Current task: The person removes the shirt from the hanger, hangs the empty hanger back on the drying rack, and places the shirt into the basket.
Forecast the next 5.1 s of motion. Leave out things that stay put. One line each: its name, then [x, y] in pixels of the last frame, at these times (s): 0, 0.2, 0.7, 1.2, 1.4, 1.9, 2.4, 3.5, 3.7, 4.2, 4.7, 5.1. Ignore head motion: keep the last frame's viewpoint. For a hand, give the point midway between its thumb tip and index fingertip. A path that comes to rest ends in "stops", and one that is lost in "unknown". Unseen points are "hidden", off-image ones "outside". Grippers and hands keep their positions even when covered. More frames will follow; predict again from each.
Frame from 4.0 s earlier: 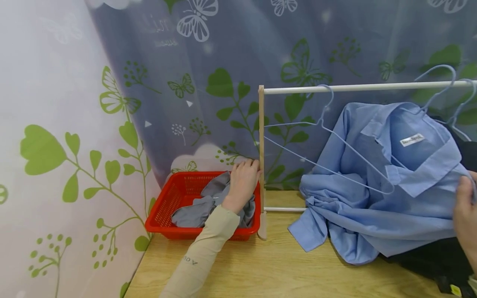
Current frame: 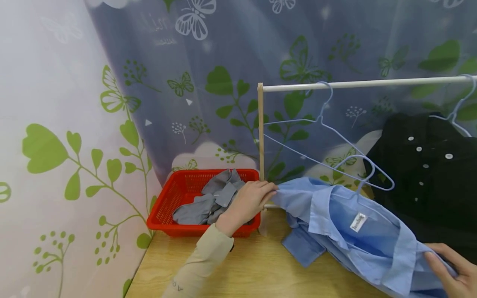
light blue shirt: [354, 233] [353, 232] [345, 229] [341, 223] [344, 213] [342, 227] [341, 226] [328, 230] [329, 231] [321, 235] [310, 240] [310, 238]
light blue wire hanger: [357, 200] [356, 199] [346, 186] [340, 173] [353, 157] [337, 177] [336, 173] [311, 175] [309, 175] [291, 183] [276, 195] [276, 196]
left hand: [276, 190] [273, 191] [260, 193] [246, 197] [248, 199] [252, 192] [247, 198] [240, 200] [242, 200] [252, 201] [257, 196] [257, 196]
right hand: [410, 243] [409, 240] [402, 220] [401, 197] [407, 193] [402, 199] [403, 193] [377, 195] [376, 195] [359, 201] [342, 204] [342, 201]

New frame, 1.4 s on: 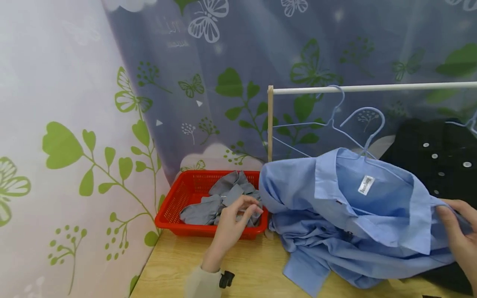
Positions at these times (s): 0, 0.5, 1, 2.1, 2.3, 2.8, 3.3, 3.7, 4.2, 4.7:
light blue shirt: [354, 219] [352, 233] [350, 232] [337, 236] [338, 236] [329, 241] [318, 245] [318, 243] [325, 241] [326, 246]
light blue wire hanger: [364, 162] [347, 182] [346, 177] [320, 179] [319, 179] [299, 186] [284, 198] [284, 199] [284, 198] [288, 198]
left hand: [255, 201] [259, 194] [254, 200] [247, 202] [249, 202] [259, 203] [264, 198] [264, 198] [265, 197] [271, 202]
right hand: [422, 201] [416, 207] [417, 200] [389, 201] [388, 202] [370, 207] [352, 210] [352, 207] [366, 195] [366, 197]

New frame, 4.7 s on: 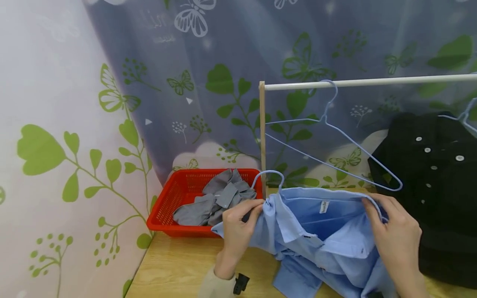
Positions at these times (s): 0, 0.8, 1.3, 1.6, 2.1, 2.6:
light blue shirt: [320, 244] [323, 243] [324, 240] [324, 240] [312, 241] [307, 242]
light blue wire hanger: [282, 197] [278, 198] [274, 196] [271, 194] [279, 193] [285, 196]
left hand: [264, 201] [262, 202] [258, 199] [256, 199] [253, 195] [257, 197]
right hand: [360, 194] [373, 196] unknown

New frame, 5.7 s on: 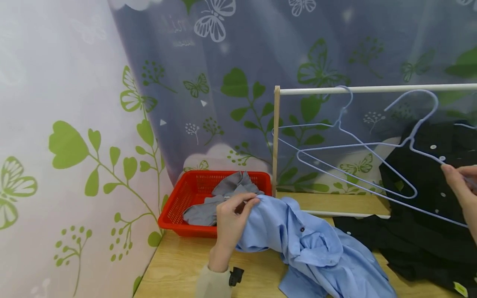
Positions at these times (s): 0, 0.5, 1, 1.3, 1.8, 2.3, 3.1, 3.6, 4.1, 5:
light blue shirt: [313, 248] [312, 248] [313, 248] [312, 248] [314, 248] [313, 249] [320, 262] [322, 265] [313, 262] [320, 261]
light blue wire hanger: hidden [355, 141] [323, 135] [310, 141] stops
left hand: [258, 197] [260, 198] [261, 199] [262, 199] [264, 200] [270, 201] [314, 250] [301, 238] [298, 250] [298, 241]

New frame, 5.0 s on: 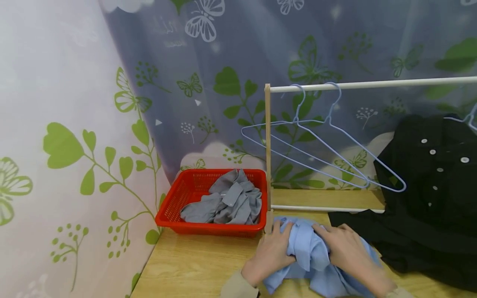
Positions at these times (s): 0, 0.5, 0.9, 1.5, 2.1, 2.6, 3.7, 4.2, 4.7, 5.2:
light blue shirt: [313, 255] [319, 239] [308, 226] [244, 193] [208, 182] [215, 202] [206, 202] [202, 202] stops
left hand: [292, 236] [298, 225] [289, 214] [239, 185] [211, 179] [204, 192] [215, 193] [205, 195] [217, 197] [242, 211]
right hand: [313, 235] [319, 222] [310, 210] [257, 183] [223, 184] [225, 206] [231, 210] [230, 213] [239, 209] [265, 213]

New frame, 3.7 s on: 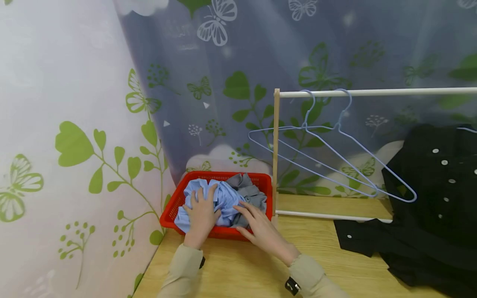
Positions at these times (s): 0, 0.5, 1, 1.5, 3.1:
left hand: [220, 195] [210, 197] [222, 200] [247, 215] [270, 178]
right hand: [235, 214] [235, 216] [244, 213] [271, 218] unknown

